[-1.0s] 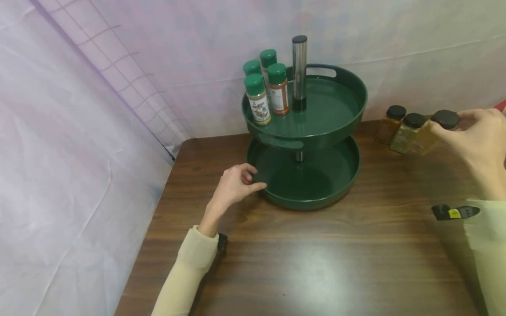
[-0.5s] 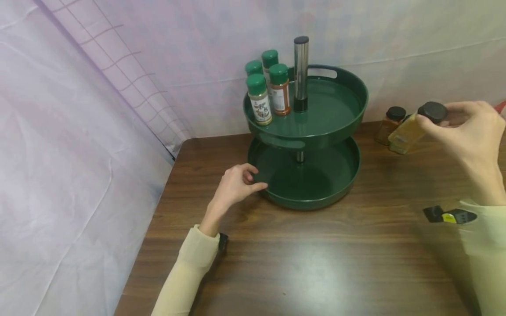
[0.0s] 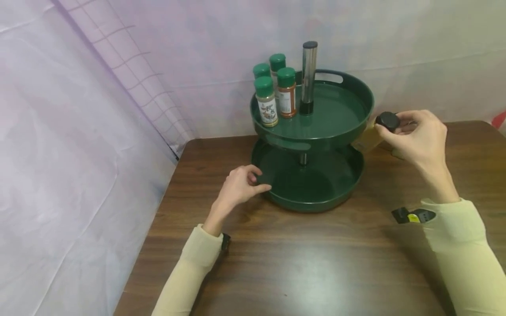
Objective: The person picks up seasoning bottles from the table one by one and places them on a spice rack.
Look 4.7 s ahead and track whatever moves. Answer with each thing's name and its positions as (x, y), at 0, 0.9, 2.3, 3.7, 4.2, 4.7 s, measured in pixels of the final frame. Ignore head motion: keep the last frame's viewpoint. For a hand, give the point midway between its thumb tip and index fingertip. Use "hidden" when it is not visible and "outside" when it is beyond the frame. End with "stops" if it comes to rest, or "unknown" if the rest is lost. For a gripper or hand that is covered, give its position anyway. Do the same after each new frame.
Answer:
black-capped bottle of yellow-tan spice: (373, 134) (341, 150) (336, 154) stops
black-capped bottle of green spice: (399, 153) (399, 153) (399, 153) (399, 153) (408, 140) (409, 140)
right hand: (384, 124) (358, 133) (355, 131) (421, 119) (417, 128) (416, 130)

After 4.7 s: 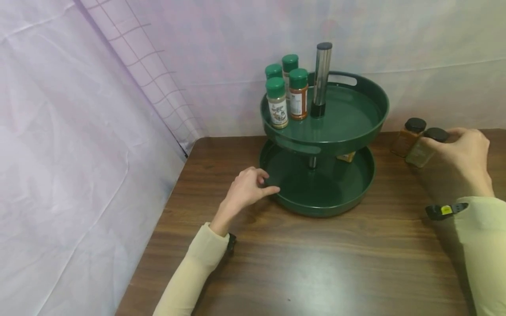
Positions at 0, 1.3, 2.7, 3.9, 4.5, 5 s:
black-capped bottle of green spice: (426, 147) (399, 135) (332, 166) stops
right hand: (434, 136) (408, 124) (334, 151) (342, 144) (380, 127) (410, 117)

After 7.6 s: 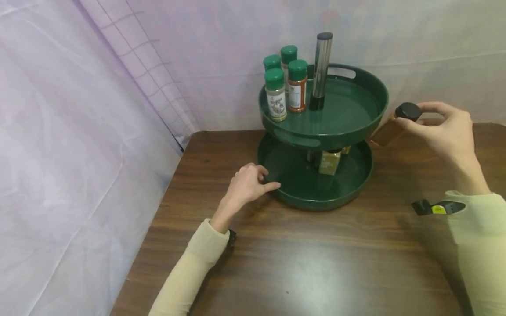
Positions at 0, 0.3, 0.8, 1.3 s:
black-capped bottle of orange-brown spice: (395, 126) (377, 137) (357, 154) (355, 157)
right hand: (403, 114) (386, 129) (365, 145) (361, 147)

